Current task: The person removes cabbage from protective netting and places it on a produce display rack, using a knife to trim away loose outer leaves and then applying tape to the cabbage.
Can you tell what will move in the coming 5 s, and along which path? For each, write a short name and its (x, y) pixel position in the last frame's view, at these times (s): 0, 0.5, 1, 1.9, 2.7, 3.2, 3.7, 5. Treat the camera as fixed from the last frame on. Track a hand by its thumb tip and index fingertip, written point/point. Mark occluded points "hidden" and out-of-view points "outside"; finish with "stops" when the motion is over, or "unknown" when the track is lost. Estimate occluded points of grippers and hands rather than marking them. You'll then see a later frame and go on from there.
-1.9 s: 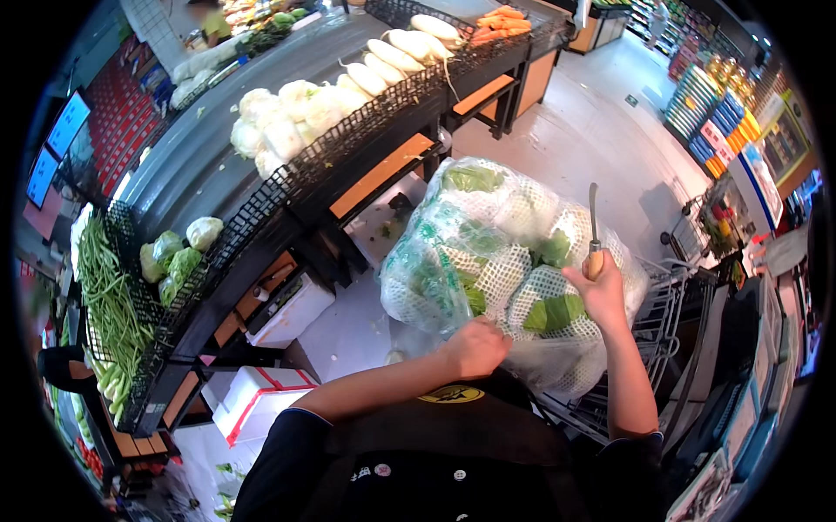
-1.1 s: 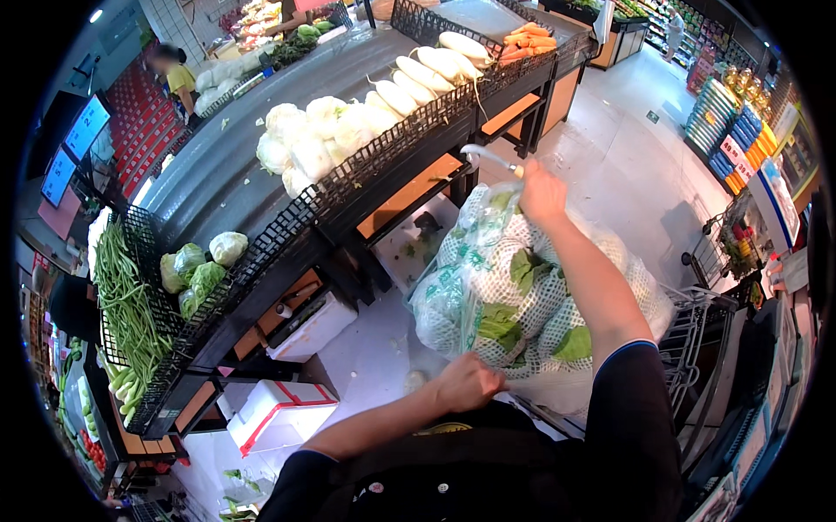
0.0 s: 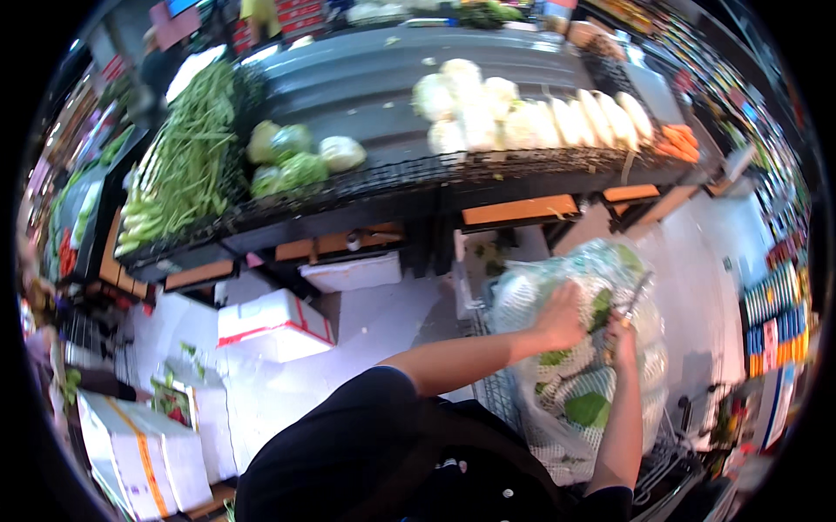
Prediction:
curved knife with wooden handle: (632, 301) (642, 324) (648, 320) hidden hidden hidden hidden (638, 350)
green cabbage: (588, 307) (588, 307) (588, 307) (588, 307) (588, 307) (588, 307) (588, 307) (609, 336)
white foam net sleeve: (588, 298) (588, 298) (588, 298) (588, 298) (588, 298) (588, 298) (588, 298) (623, 327)
left hand: (581, 326)/(573, 286) (546, 351)/(568, 329) (554, 341)/(582, 325) (550, 329)/(579, 316) (560, 332)/(584, 318) (570, 316)/(584, 297) (561, 324)/(552, 300) (605, 334)/(598, 305)
right hand: (612, 324)/(609, 311) (617, 342)/(619, 326) (624, 337)/(628, 326) (653, 427)/(648, 430) outside outside outside (608, 361)/(613, 354)

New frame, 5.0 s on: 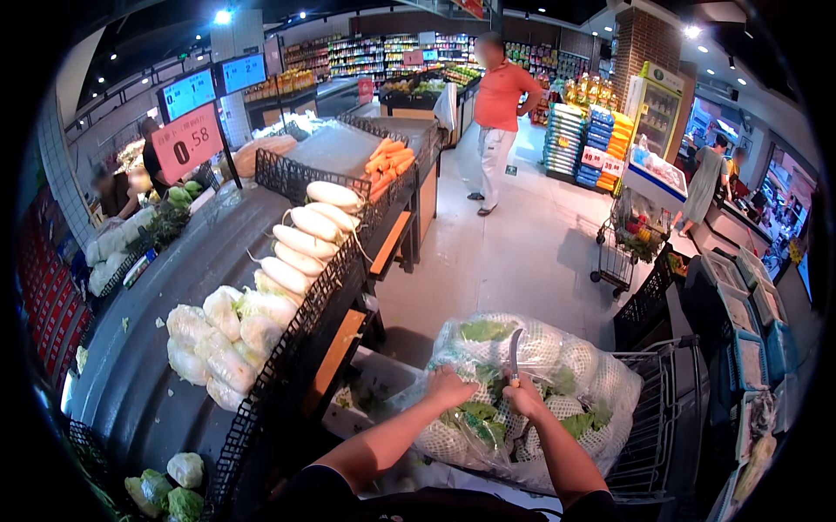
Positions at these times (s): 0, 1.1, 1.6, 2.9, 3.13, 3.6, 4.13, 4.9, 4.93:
curved knife with wooden handle: (515, 358) (532, 433) (537, 392) (242, 514) (234, 497) (208, 446) outside (219, 448) (216, 445)
green cabbage: (481, 388) (477, 431) (382, 476) outside outside outside outside outside outside
white foam net sleeve: (481, 384) (481, 422) (396, 423) outside outside (271, 515) outside stops
left hand: (476, 385)/(447, 369) (471, 464)/(454, 416) (365, 480)/(361, 439) outside outside outside outside outside outside
right hand: (503, 394)/(501, 381) (525, 436)/(517, 420) (488, 443)/(467, 420) outside outside (208, 476)/(217, 480) outside (208, 494)/(183, 467) (221, 514)/(195, 490)

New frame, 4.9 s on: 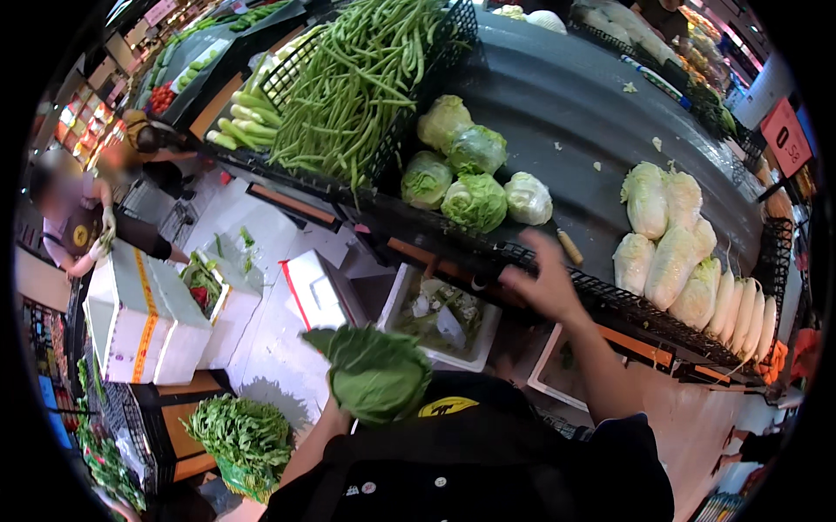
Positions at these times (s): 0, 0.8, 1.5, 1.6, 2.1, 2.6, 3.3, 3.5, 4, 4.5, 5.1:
curved knife with wooden handle: (566, 243) (566, 243) (566, 243) (566, 243) (566, 243) (566, 243) (567, 237) (561, 234) (557, 249) (418, 354) (420, 331)
green cabbage: (378, 375) (473, 379) (499, 397) (493, 389) (499, 332) (448, 383) (411, 384) (401, 402) (401, 388) (402, 374) (397, 383)
loose green cabbage leaf: hidden (529, 336) (585, 333) (580, 350) (614, 382) hidden hidden hidden hidden hidden hidden
loose green cabbage leaf: hidden hidden hidden hidden (512, 361) (584, 342) (581, 372) (581, 372) hidden hidden hidden
left hand: (349, 344)/(382, 337) (469, 305)/(495, 317) (483, 408)/(507, 350) (483, 386)/(499, 339) (466, 302)/(493, 299) (425, 330)/(476, 337) (386, 357)/(408, 346) (365, 381)/(380, 369) (363, 373)/(385, 355) (392, 383)/(389, 341) (393, 397)/(387, 353)
right hand: (513, 277)/(530, 235) (499, 376)/(512, 304) (547, 341)/(534, 349) (568, 351)/(556, 358) (524, 365)/(550, 318) (596, 347)/(605, 330) (569, 242)/(580, 228) (562, 244)/(568, 234) (543, 292)/(543, 278) (422, 372)/(418, 345) (417, 333)/(420, 340)

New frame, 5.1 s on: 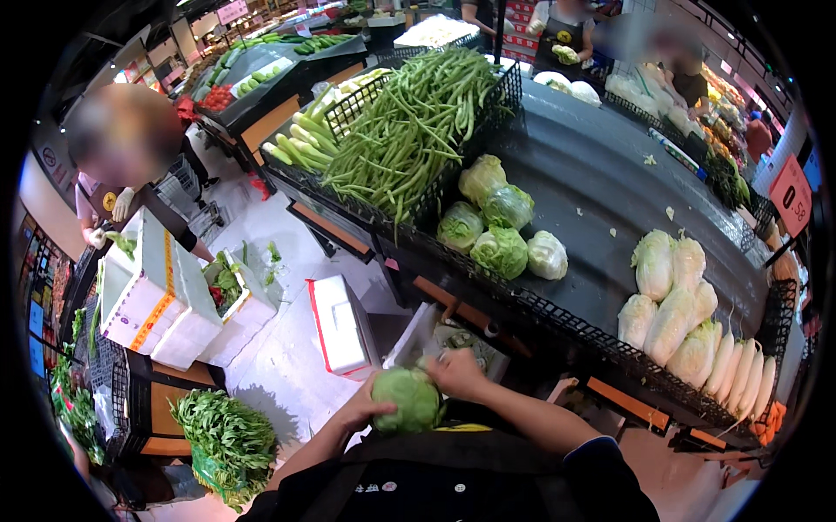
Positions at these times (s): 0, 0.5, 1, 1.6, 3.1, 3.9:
curved knife with wooden handle: (435, 356) (456, 321) (426, 391) (419, 395) (475, 345) hidden
green cabbage: (405, 401) (400, 401) (402, 409) (398, 411) (363, 425) (353, 417)
left hand: (400, 411)/(400, 373) (369, 398)/(389, 374) (369, 404)/(393, 383) (370, 408)/(390, 385) (328, 416)/(350, 408) (315, 404)/(337, 397)
right hand: (432, 358)/(433, 366) (460, 357)/(465, 349) (443, 405)/(451, 393) (442, 408)/(454, 401) (470, 356)/(480, 345) (491, 343)/(490, 335)

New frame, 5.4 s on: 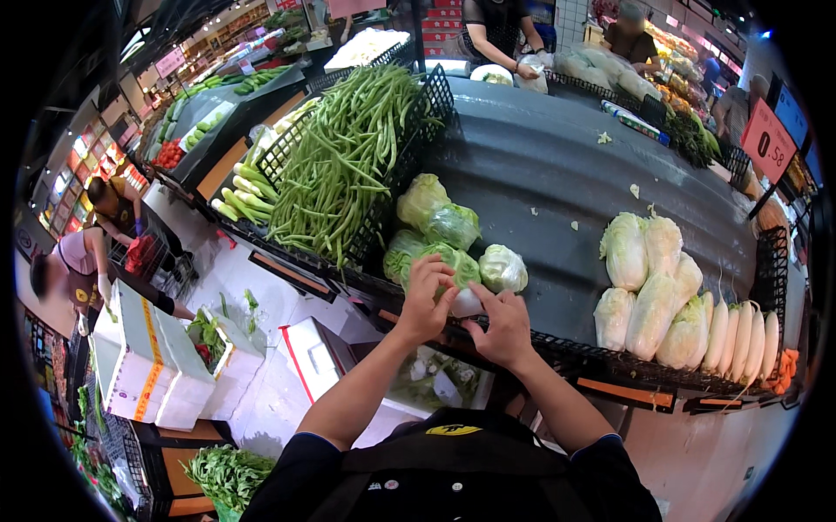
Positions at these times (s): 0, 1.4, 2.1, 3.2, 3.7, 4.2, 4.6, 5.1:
green cabbage: (444, 274) (444, 277) (445, 386) (414, 411) (463, 406) (541, 304) (540, 300) (503, 273)
roll of clear tape: (466, 301) (474, 351) (427, 321) (454, 342) (547, 225) (577, 279) (575, 289) (547, 273)
small pale wrapped cabbage: (503, 269) (503, 269) (503, 269) (503, 269) (503, 269) (503, 269) (510, 267) (410, 252)
left hand: (454, 290)/(451, 286) (453, 313)/(417, 246) (452, 430)/(424, 356) (378, 373)/(412, 357) (427, 376)/(475, 354) (532, 298)/(534, 260) (499, 284)/(517, 247) (428, 272)/(391, 232)
right hand: (469, 317)/(474, 285) (499, 301)/(470, 330) (471, 315)/(420, 275) (462, 373)/(431, 351) (537, 245)/(535, 231) (541, 294)/(578, 265) (555, 287)/(578, 279) (509, 288)/(535, 264)

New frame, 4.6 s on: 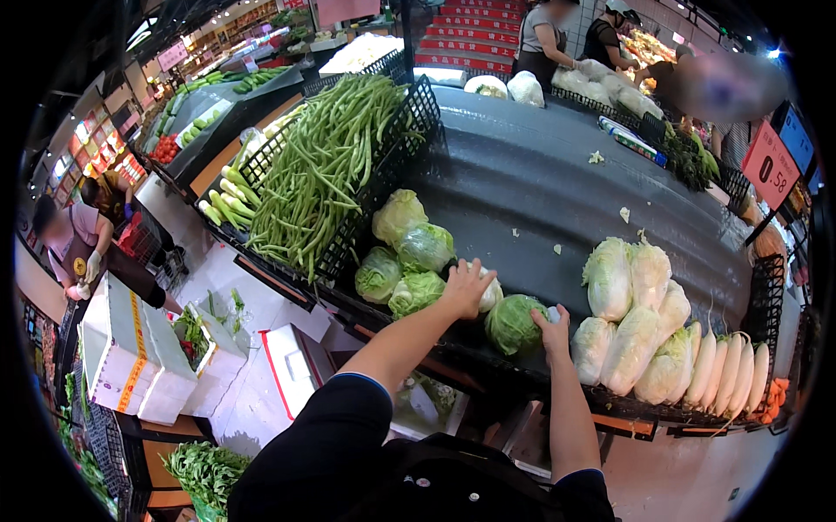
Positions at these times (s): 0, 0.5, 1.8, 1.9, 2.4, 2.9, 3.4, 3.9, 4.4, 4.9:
green cabbage: (516, 325) (477, 295) (485, 315) stops
green cabbage: hidden hidden outside outside outside outside outside outside (343, 456) (371, 466)
white foam net sleeve: hidden hidden outside outside outside outside outside outside (354, 441) (384, 441)
roll of clear tape: (553, 316) (522, 298) (403, 311) stops
small pale wrapped cabbage: (485, 290) (379, 271) stops
left hand: (473, 306)/(495, 269) (398, 291)/(361, 250) (358, 398)/(371, 381) (366, 399)/(380, 383) outside outside outside (463, 511)/(515, 481) (337, 439)/(384, 398) (365, 473)/(393, 426)
right hand: (531, 312)/(558, 305) (482, 312)/(512, 288) (493, 512)/(500, 511) outside outside outside outside outside (399, 458)/(392, 448) (437, 403)/(427, 404)

